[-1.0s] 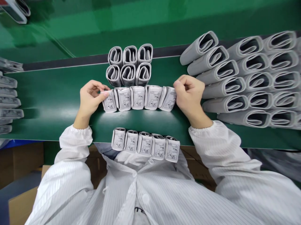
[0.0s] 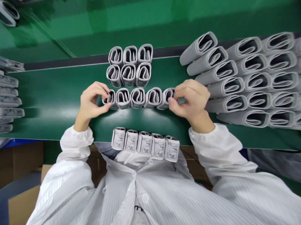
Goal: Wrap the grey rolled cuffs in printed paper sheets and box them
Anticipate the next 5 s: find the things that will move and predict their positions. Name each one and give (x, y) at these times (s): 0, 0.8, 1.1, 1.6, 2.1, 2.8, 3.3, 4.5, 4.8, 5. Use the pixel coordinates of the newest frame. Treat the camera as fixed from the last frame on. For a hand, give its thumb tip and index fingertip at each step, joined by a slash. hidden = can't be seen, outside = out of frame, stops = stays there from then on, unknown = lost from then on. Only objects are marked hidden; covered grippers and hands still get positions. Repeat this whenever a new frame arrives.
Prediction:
grey rolled cuff with printed label: (110, 99) (101, 104) (101, 104) (101, 104) (101, 104) (119, 98) stops
grey rolled cuff with printed label: (123, 98) (123, 98) (123, 98) (123, 98) (123, 98) (134, 95) (130, 97) (127, 98) stops
grey rolled cuff with printed label: (137, 97) (126, 122) (61, 130) outside outside outside hidden hidden hidden hidden
grey rolled cuff with printed label: (153, 97) (137, 117) (148, 117) (163, 107) (155, 103) (148, 95) (145, 97) (142, 98) stops
grey rolled cuff with printed label: (166, 98) (139, 126) (152, 128) (163, 116) (170, 109) (164, 96) (166, 96) stops
left hand: (114, 105)/(103, 97) (136, 129)/(134, 108) (73, 128)/(54, 118) (4, 122)/outside (86, 108)/(69, 99) (117, 92)/(121, 91) (111, 91)/(116, 91) (106, 87)/(114, 86) (107, 88)/(114, 86) (108, 88)/(114, 86)
right hand: (164, 99)/(173, 101) (129, 127)/(126, 105) (137, 128)/(136, 91) (155, 113)/(159, 81) (164, 111)/(161, 97) (165, 83)/(160, 87) (173, 78)/(161, 87) (175, 78)/(161, 89) stops

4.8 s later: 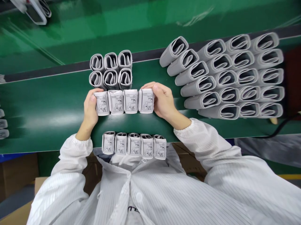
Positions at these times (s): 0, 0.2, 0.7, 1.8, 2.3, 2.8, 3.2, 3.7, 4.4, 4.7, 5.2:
grey rolled cuff with printed label: (102, 103) (102, 103) (101, 106) (85, 112) (85, 112) (93, 108) (107, 106) (104, 104) stops
grey rolled cuff with printed label: (116, 102) (117, 102) (111, 103) (111, 103) (111, 103) (114, 103) (128, 101) (125, 101) (122, 102) stops
grey rolled cuff with printed label: (131, 101) (131, 101) (123, 102) (123, 102) (123, 102) (126, 104) (142, 100) (141, 100) (139, 101) stops
grey rolled cuff with printed label: (146, 101) (146, 100) (142, 103) (19, 151) outside outside outside hidden hidden hidden hidden
left hand: (92, 95)/(101, 92) (93, 95)/(101, 92) (107, 114)/(101, 96) (35, 143)/(12, 151) (10, 145)/outside (104, 112)/(96, 96) (113, 123)/(106, 90) (109, 122)/(101, 90) stops
right hand: (153, 82)/(144, 93) (153, 83)/(144, 93) (137, 111)/(139, 101) (144, 113)/(139, 106) (139, 111)/(135, 107) (119, 117)/(115, 98) (137, 100)/(132, 90) (134, 120)/(135, 88) stops

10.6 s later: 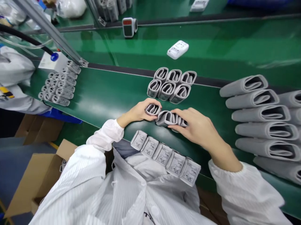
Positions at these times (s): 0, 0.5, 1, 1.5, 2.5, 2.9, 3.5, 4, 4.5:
grey rolled cuff with printed label: (151, 111) (150, 110) (150, 110) (150, 110) (170, 108) (172, 108) (170, 109) (170, 110) (148, 99)
grey rolled cuff with printed label: (165, 118) (165, 123) (107, 83) (80, 64) hidden hidden hidden hidden hidden
grey rolled cuff with printed label: (179, 121) (186, 127) (205, 123) (192, 120) (181, 115) (181, 115) (182, 116) (182, 116) (159, 100)
left hand: (157, 119)/(159, 107) (153, 128)/(153, 104) unknown
right hand: (168, 124)/(168, 114) (165, 130)/(172, 107) (189, 120)/(198, 107) (182, 124)/(194, 110) (199, 105)/(184, 106) (202, 107)/(189, 109) (202, 107)/(189, 109) (202, 108)/(189, 109) (193, 110)/(198, 101)

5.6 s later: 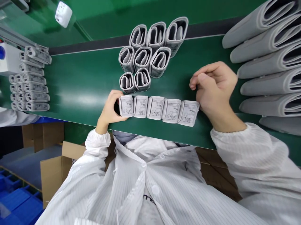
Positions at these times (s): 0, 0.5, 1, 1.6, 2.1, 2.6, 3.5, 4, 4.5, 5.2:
grey rolled cuff with printed label: (126, 106) (126, 106) (126, 106) (126, 107) (126, 107) (129, 107) (124, 114) (125, 114) (125, 115) (130, 128)
grey rolled cuff with printed label: (141, 106) (140, 107) (140, 106) (141, 107) (141, 107) (142, 106) (139, 113) (139, 112) (139, 113) (147, 129)
grey rolled cuff with printed label: (189, 113) (186, 114) (189, 111) (191, 110) (191, 110) (192, 111) (188, 113) (188, 113) (187, 114) (191, 123)
left hand: (132, 116)/(125, 98) (132, 116)/(125, 99) (132, 117)/(124, 98) (132, 117)/(125, 98) (131, 116)/(125, 99) (132, 125)/(127, 101) (122, 102)/(118, 111) (122, 102)/(118, 111) (126, 104)/(119, 111) (126, 108)/(121, 120)

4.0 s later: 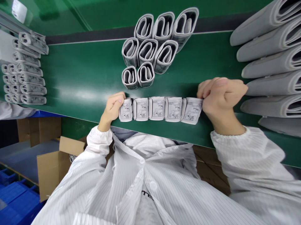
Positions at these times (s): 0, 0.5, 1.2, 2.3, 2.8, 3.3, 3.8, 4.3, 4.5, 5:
grey rolled cuff with printed label: (126, 110) (127, 111) (132, 124) (45, 75) (35, 56) stops
grey rolled cuff with printed label: (141, 109) (141, 110) (149, 125) (151, 110) (148, 106) (137, 106) stops
grey rolled cuff with printed label: (157, 108) (156, 109) hidden (164, 115) (164, 108) (153, 105) stops
grey rolled cuff with printed label: (174, 109) (173, 110) hidden hidden (180, 111) (169, 106) stops
grey rolled cuff with printed label: (192, 111) (190, 111) (194, 121) (194, 121) (198, 114) (187, 107) (187, 108) (188, 109) stops
left hand: (124, 98)/(118, 107) (128, 100)/(119, 107) (129, 103)/(121, 116) (54, 70)/(45, 79) (118, 105)/(114, 94) (139, 118)/(136, 94) (136, 126)/(134, 94) (136, 125)/(133, 94) stops
right hand: (222, 79)/(206, 100) (200, 81)/(200, 97) (139, 128)/(137, 112) (150, 118)/(149, 100) (183, 121)/(194, 98) (172, 117)/(185, 91) (170, 119)/(183, 94) (175, 114)/(186, 94) (174, 118)/(187, 95) (173, 117)/(188, 94)

